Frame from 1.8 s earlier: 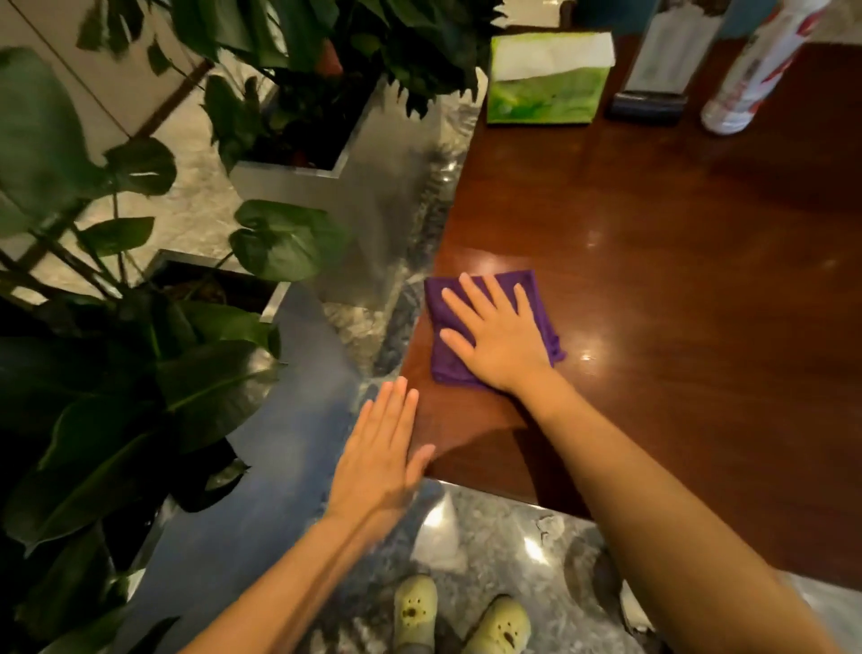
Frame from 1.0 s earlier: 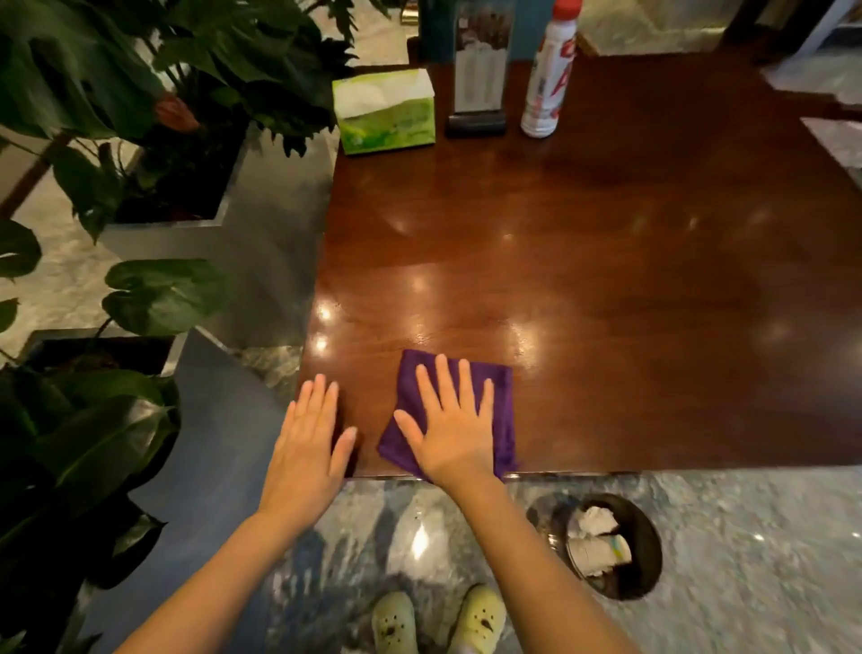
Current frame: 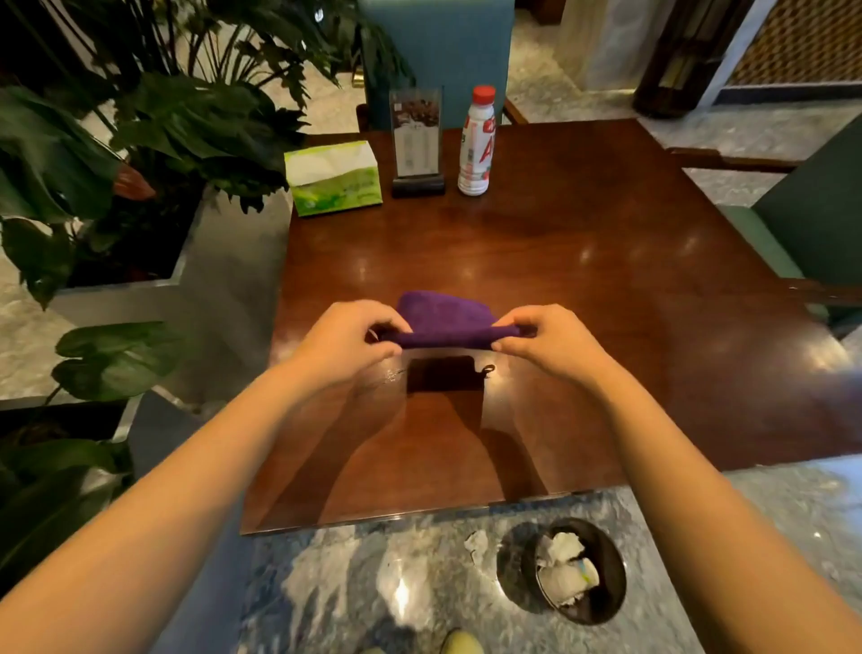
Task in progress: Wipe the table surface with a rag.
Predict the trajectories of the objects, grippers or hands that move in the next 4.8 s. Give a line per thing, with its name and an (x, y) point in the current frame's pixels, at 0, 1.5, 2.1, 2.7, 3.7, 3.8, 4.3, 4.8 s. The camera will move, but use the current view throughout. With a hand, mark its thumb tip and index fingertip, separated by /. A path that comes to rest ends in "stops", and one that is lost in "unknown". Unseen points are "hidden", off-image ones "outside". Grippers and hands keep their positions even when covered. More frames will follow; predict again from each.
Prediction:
purple rag: (447, 324) (410, 365) (348, 323) (317, 493) (376, 491) (415, 475) (673, 430) outside
left hand: (399, 348)/(409, 331) (312, 442)/(281, 413) (301, 463)/(273, 441) (263, 485)/(245, 452) (346, 509)/(351, 489) (384, 483)/(388, 463) (675, 396)/(688, 375) outside
right hand: (494, 347)/(490, 335) (389, 382)/(383, 358) (326, 337)/(320, 311) (288, 524)/(279, 489) (400, 507)/(415, 489) (439, 497)/(457, 484) (775, 445)/(762, 430) outside

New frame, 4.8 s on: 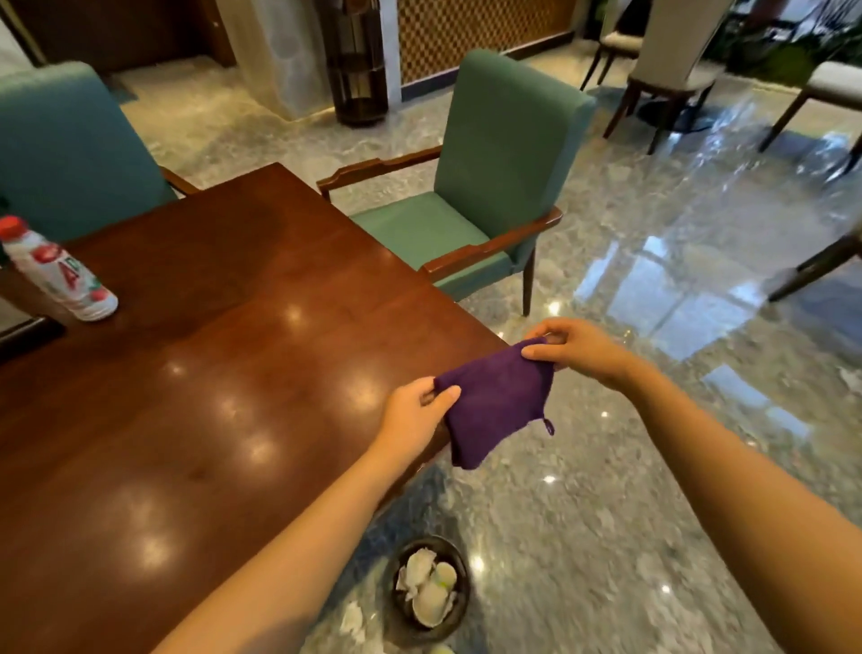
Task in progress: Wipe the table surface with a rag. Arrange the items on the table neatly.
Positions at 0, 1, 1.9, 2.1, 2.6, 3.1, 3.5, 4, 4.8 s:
purple rag: (496, 398) (478, 391) (491, 348) (491, 348) hidden hidden hidden hidden hidden
clear menu stand with black base: (19, 316) (19, 316) (19, 316) (19, 316) (19, 316) (19, 316) outside outside outside
left hand: (455, 389)/(458, 386) (434, 368)/(433, 361) (159, 385)/(136, 361) outside outside outside outside outside outside
right hand: (522, 350)/(522, 348) (500, 347)/(498, 338) (222, 345)/(242, 300) (80, 362)/(112, 311) outside outside outside outside outside

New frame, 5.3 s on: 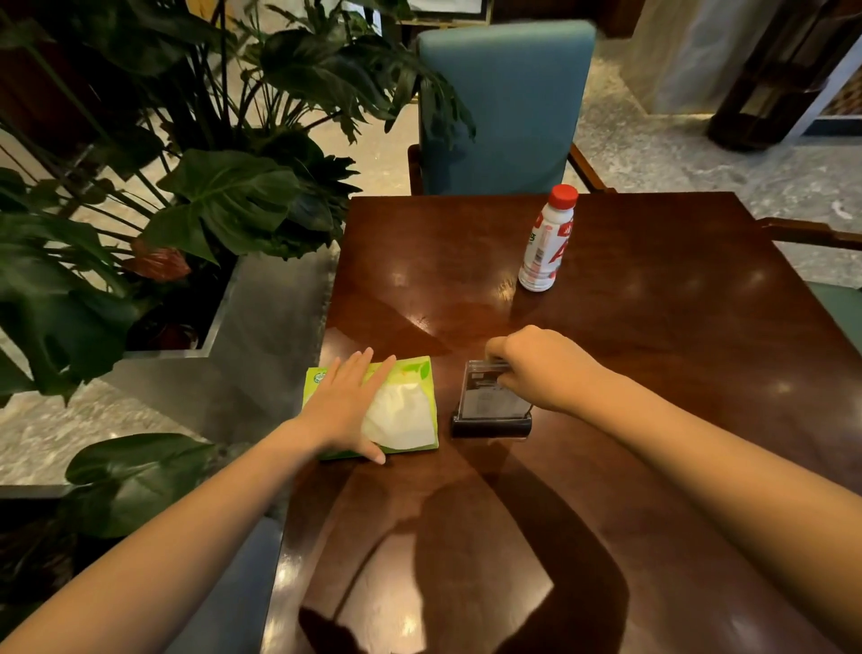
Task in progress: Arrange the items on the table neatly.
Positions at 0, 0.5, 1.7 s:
white bottle with red cap: (548, 240) (548, 240) (595, 318)
left hand: (389, 458)/(390, 354) (432, 375)/(416, 335) (429, 374)/(414, 341)
right hand: (499, 370)/(489, 356) (539, 287)/(557, 264) (583, 331)/(611, 299)

